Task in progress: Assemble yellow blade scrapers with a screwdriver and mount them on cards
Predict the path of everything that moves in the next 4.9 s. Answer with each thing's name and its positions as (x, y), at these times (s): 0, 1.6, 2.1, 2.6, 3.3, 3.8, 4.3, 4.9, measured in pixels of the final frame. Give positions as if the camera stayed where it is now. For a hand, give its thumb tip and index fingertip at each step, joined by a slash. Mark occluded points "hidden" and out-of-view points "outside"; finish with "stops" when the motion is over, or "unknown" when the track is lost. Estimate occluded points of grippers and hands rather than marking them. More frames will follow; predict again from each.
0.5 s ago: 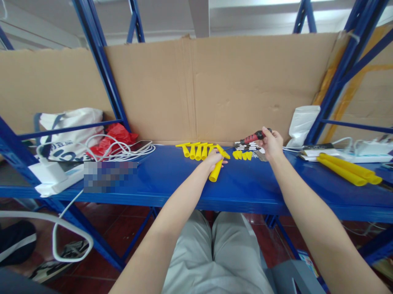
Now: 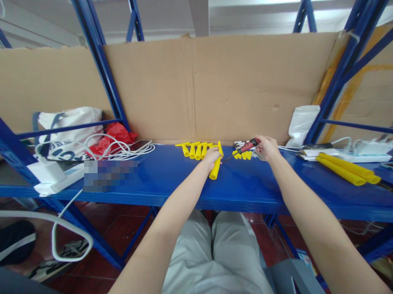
red and black screwdriver: (244, 149) (238, 160) stops
black and white packaging card: hidden (262, 149) (262, 149) (266, 143) (233, 150) (230, 148) (228, 147) (238, 134)
left hand: (221, 156)/(221, 148) (223, 158)/(221, 152) (222, 158)/(221, 151) (222, 158)/(222, 151) (223, 156)/(228, 153) (221, 155)/(224, 154) (224, 154)/(225, 149) (219, 150)/(217, 145)
right hand: (255, 135)/(261, 139) (266, 153)/(271, 151) (263, 151)/(265, 150) (273, 144)/(272, 140) (241, 147)/(239, 140) (236, 144)/(239, 142) (232, 153)/(233, 149) (244, 135)/(247, 136)

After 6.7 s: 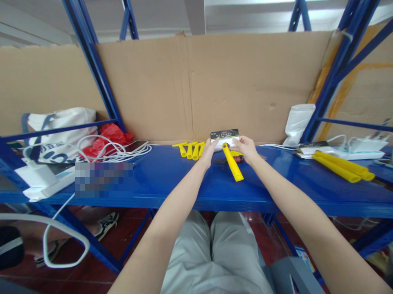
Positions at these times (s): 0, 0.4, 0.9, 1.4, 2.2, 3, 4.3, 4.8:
yellow blade scraper: (231, 159) (230, 160) (230, 161) (231, 164) (232, 166) (237, 166) (303, 169) (291, 161)
black and white packaging card: (225, 140) (225, 139) (222, 142) (221, 143) (217, 146) (218, 144) (280, 155) (279, 155)
left hand: (218, 138)/(218, 137) (219, 142)/(214, 136) (214, 142)/(211, 142) (214, 147)/(208, 138) (213, 147)/(204, 138) (212, 145)/(206, 138) (217, 150)/(214, 144) (219, 150)/(217, 146)
right hand: (230, 137)/(236, 142) (231, 138)/(236, 142) (227, 141)/(234, 147) (230, 142)/(230, 143) (222, 154)/(218, 150) (223, 156)/(215, 151) (288, 163)/(286, 163) (290, 159)/(283, 156)

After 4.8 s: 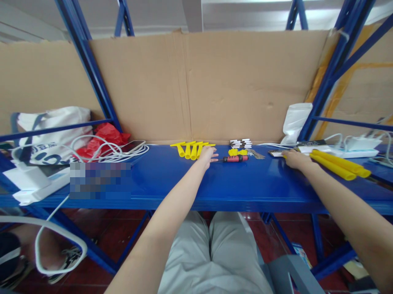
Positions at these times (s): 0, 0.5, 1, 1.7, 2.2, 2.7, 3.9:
yellow blade scraper: (289, 160) hidden hidden (297, 164) stops
yellow T-shaped scraper handle: (206, 145) (206, 145) (206, 145) (206, 145) (207, 147) hidden (220, 151)
left hand: (217, 150)/(215, 146) (216, 151)/(216, 147) (217, 152)/(220, 148) (208, 156)/(210, 152) (210, 155)/(211, 153) unknown
right hand: (287, 158)/(281, 155) (285, 156)/(281, 156) (271, 152)/(269, 152) (254, 149)/(252, 153) (252, 149)/(249, 152) (247, 147)/(245, 147) (237, 146)/(233, 144)

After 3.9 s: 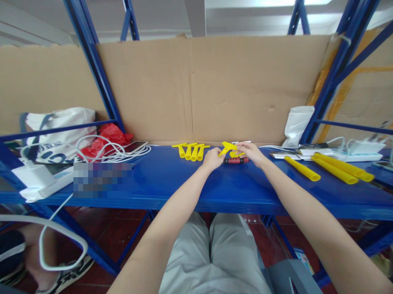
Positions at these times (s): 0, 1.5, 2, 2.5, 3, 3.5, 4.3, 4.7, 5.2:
yellow T-shaped scraper handle: (222, 153) (218, 157) (218, 157) (218, 157) (217, 156) (217, 155) (219, 157) (220, 158) (224, 162)
metal scraper blade: hidden (258, 156) (257, 154) (256, 151) (228, 147) (229, 145) (232, 148) (234, 150) (242, 159)
left hand: (224, 155)/(223, 154) (223, 157)/(222, 156) (224, 157)/(222, 156) (224, 157)/(222, 156) (222, 155)/(221, 153) (222, 153)/(221, 147) (226, 155)/(231, 149) (227, 157)/(233, 150) (233, 160)/(240, 154)
right hand: (238, 148)/(234, 145) (255, 156)/(264, 155) unknown

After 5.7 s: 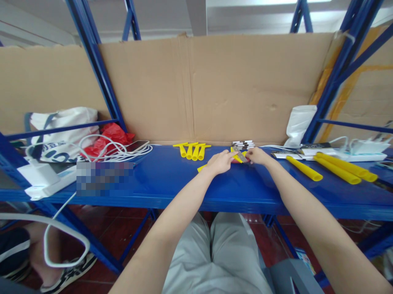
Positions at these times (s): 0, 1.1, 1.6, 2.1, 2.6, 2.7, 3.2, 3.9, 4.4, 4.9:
yellow clamp plate: hidden (245, 154) (248, 154) (252, 147) (248, 146) (246, 145) (238, 154) stops
right hand: (247, 156)/(246, 160) (249, 157)/(245, 157) (253, 157)/(250, 156) (253, 144)/(252, 144) (248, 147)/(248, 144) (247, 145)/(246, 143) (236, 150)/(236, 150) (234, 150)/(237, 152) (234, 150)/(236, 151) (248, 149)/(244, 149)

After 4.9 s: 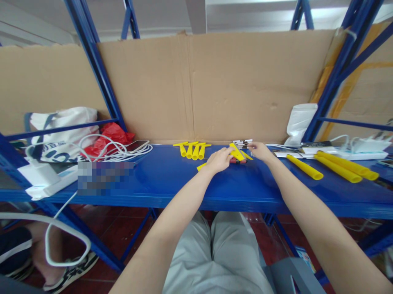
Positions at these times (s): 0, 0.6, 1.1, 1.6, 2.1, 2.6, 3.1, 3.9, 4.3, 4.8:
yellow clamp plate: (236, 152) (236, 153) (237, 153) (238, 156) (241, 159) (241, 159) (241, 159) (239, 153) (237, 154) (235, 153)
small metal screw: hidden hidden hidden (255, 155) (238, 151) (239, 150) (239, 150) hidden hidden hidden
left hand: (230, 156)/(235, 150) (231, 156)/(235, 150) (231, 156)/(235, 150) (232, 159)/(235, 156) (235, 161)/(238, 159) (234, 160)/(238, 155) (234, 160)/(237, 158) (232, 157)/(235, 147) (229, 159)/(233, 148) (227, 159)/(232, 147)
right hand: (248, 148)/(244, 148) (258, 157)/(252, 155) (257, 157)/(252, 156) (255, 157)/(254, 159) (238, 151)/(237, 152) (236, 150)/(238, 148) (236, 150)/(238, 146) (237, 150)/(237, 152) (235, 152)/(235, 153) (237, 147)/(236, 151)

